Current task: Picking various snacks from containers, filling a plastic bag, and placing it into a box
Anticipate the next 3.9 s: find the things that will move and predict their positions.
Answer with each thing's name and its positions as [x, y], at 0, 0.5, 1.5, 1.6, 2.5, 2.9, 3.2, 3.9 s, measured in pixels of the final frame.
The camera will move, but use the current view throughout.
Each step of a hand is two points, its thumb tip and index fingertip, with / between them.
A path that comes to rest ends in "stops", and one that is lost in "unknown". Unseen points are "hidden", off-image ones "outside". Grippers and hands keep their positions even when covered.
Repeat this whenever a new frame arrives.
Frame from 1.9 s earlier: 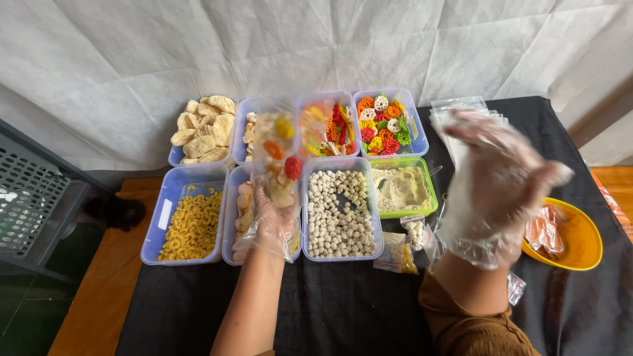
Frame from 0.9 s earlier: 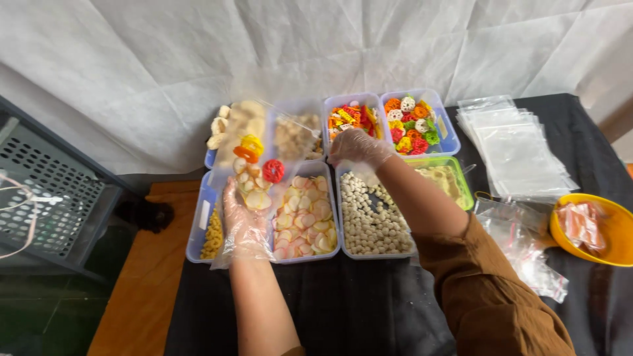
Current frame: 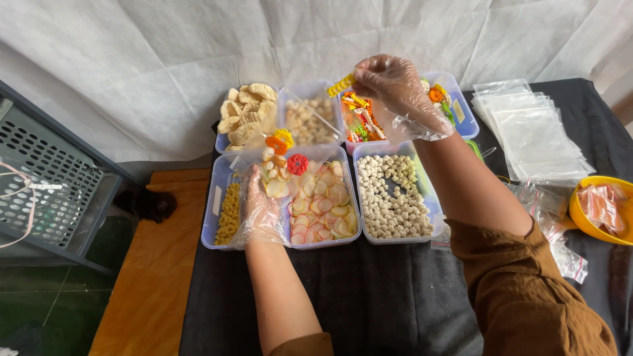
yellow spiral cracker: [340, 85] [305, 137] [307, 137] [308, 137] [292, 128] [291, 126] stops
orange spiral cracker: hidden hidden [323, 91] [317, 101] [292, 141] stops
right hand: [357, 73]/[357, 75] [341, 101]/[341, 97] [334, 80]/[338, 80] [325, 83]/[329, 84] [354, 132]/[353, 123] [362, 128]/[360, 120] [354, 136]/[357, 124] [330, 71]/[328, 70]

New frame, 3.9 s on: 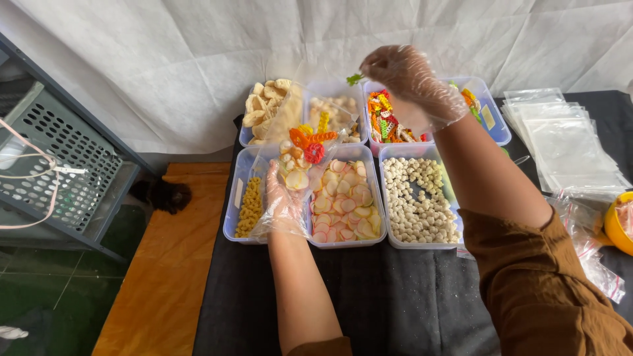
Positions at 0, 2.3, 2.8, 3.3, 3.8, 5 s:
clear zip bag of snacks: [305, 136] [248, 134] [349, 134] [412, 184] [445, 240] [425, 239]
yellow spiral cracker: [323, 123] [229, 138] [334, 128] [397, 173] [446, 260] [421, 265]
orange spiral cracker: [321, 137] [229, 148] [325, 135] [376, 188] [428, 242] [401, 246]
green cracker piece: [354, 78] [251, 136] [354, 134] [413, 181] hidden [441, 261]
large beige oval cracker: hidden [301, 48] [511, 48] [553, 127] [464, 230] [423, 233]
left hand: [274, 158]/[290, 148] [223, 172]/[233, 160] [304, 153]/[313, 144] [358, 191]/[364, 184] [404, 253]/[395, 238] [373, 258]/[390, 257]
right hand: [366, 71]/[363, 70] [334, 65]/[306, 55] [554, 26]/[562, 15] [606, 117]/[618, 111] [549, 213]/[513, 231] [498, 241]/[518, 225]

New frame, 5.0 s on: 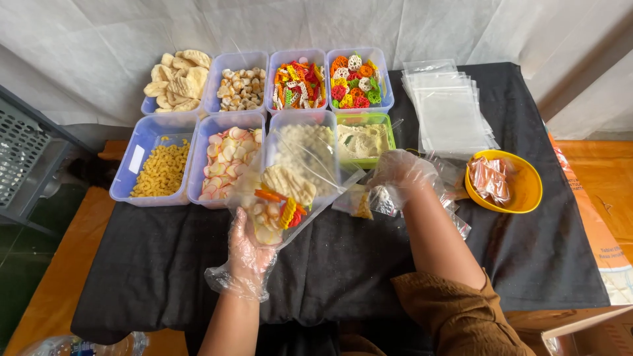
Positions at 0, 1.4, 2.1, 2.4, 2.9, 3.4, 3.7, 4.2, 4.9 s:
clear zip bag of snacks: [292, 190] [313, 213] [294, 197] [296, 197] [296, 196] [308, 197] [306, 205] [296, 190] [306, 194]
yellow spiral cracker: [287, 213] [305, 242] [285, 225] [287, 226] [287, 225] [296, 228] [305, 234] [290, 221] [300, 224]
orange spiral cracker: [268, 196] [293, 217] [270, 202] [272, 202] [272, 201] [282, 204] [289, 210] [269, 201] [279, 203]
green cracker piece: [306, 210] hidden [304, 218] [307, 219] [306, 216] [316, 222] [314, 218] [309, 211] hidden
large beige oval cracker: [290, 184] [312, 204] [283, 188] [285, 188] [286, 187] [296, 191] hidden hidden hidden
small packet of white puffs: [384, 200] [329, 226] [306, 200] [308, 201] [308, 198] [320, 204] [325, 215] [306, 193] [320, 198]
small packet of macaroni: [358, 203] [358, 203] [358, 203] [358, 203] [367, 209] [341, 170] [311, 199] [286, 179] [298, 185]
left hand: [239, 206]/[256, 205] [273, 206]/[274, 199] [242, 199]/[253, 196] [245, 198]/[254, 197] [244, 196]/[250, 197] [250, 197]/[261, 193] [268, 199]/[270, 194] [248, 197]/[262, 195] [249, 198]/[263, 199]
right hand: [357, 190]/[384, 178] [343, 206]/[331, 204] [338, 203]/[361, 200] [362, 199]/[368, 186] [364, 209]/[360, 189] [356, 163]/[358, 160] [337, 201]/[329, 191] [366, 155]/[365, 146] [385, 147]/[374, 145]

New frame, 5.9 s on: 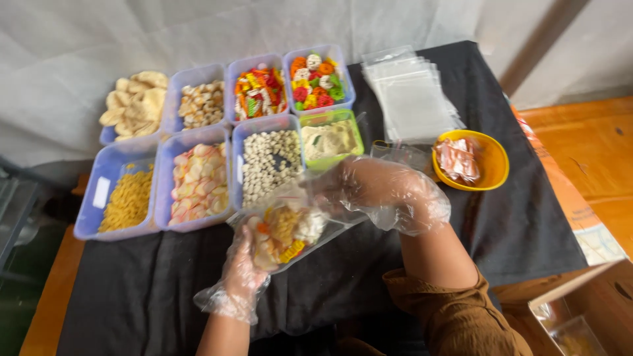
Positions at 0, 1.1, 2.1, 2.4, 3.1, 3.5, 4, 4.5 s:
clear zip bag of snacks: [295, 222] [293, 215] [297, 223] [307, 231] [308, 197] [308, 200] stops
yellow spiral cracker: [292, 251] [289, 244] [305, 252] [311, 256] hidden hidden hidden hidden
small packet of white puffs: [312, 225] [307, 213] hidden hidden hidden hidden hidden hidden
small packet of macaroni: [284, 223] [277, 217] hidden hidden [277, 177] [260, 179] [263, 173] hidden
small sachet of red chili seasoning: hidden [379, 141] [320, 222] [331, 232] [330, 188] [330, 190] [333, 187] hidden
left hand: [246, 216]/[260, 208] [238, 226]/[254, 210] [312, 258]/[284, 183] [319, 217]/[314, 206] [300, 183]/[304, 169] [307, 174]/[317, 163] [311, 181]/[315, 173] [312, 178]/[309, 179]
right hand: [326, 203]/[320, 197] [380, 157]/[391, 136] [315, 228]/[302, 231] [327, 195]/[307, 191] [339, 161]/[340, 159] [341, 161]/[340, 163] [327, 166]/[329, 175] [315, 178]/[316, 177]

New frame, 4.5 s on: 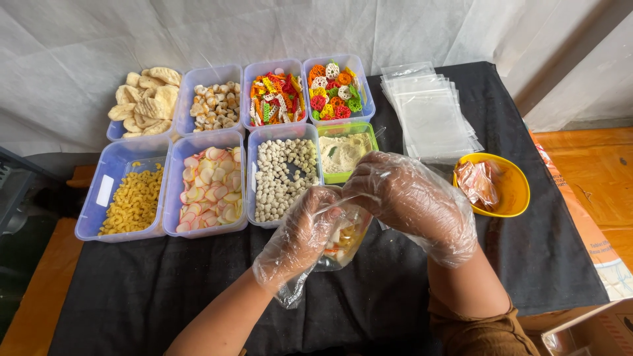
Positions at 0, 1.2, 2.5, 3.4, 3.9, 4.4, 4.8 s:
clear zip bag of snacks: [342, 227] [333, 221] [301, 165] [311, 172] [309, 165] [338, 172] [524, 254]
green cracker piece: hidden hidden hidden [312, 189] [318, 188] [324, 187] [505, 259]
large beige oval cracker: hidden hidden hidden [321, 164] [309, 158] [340, 167] [533, 257]
small packet of white puffs: hidden hidden [282, 164] [306, 144] hidden hidden hidden
small packet of macaroni: hidden [340, 231] [299, 169] hidden hidden hidden hidden
small sachet of red chili seasoning: hidden [357, 209] [323, 142] [282, 167] [270, 153] [302, 151] [510, 218]
left hand: [343, 203]/[337, 202] [306, 181]/[315, 187] [291, 178]/[297, 171] [297, 177]/[321, 168] [314, 178]/[303, 148] [354, 217]/[291, 150] [523, 319]/[513, 223]
right hand: [347, 203]/[349, 203] [351, 181]/[352, 184] [308, 183]/[322, 170] [318, 169]/[346, 105] [306, 179]/[345, 102] [344, 195]/[369, 135] [490, 272]/[551, 246]

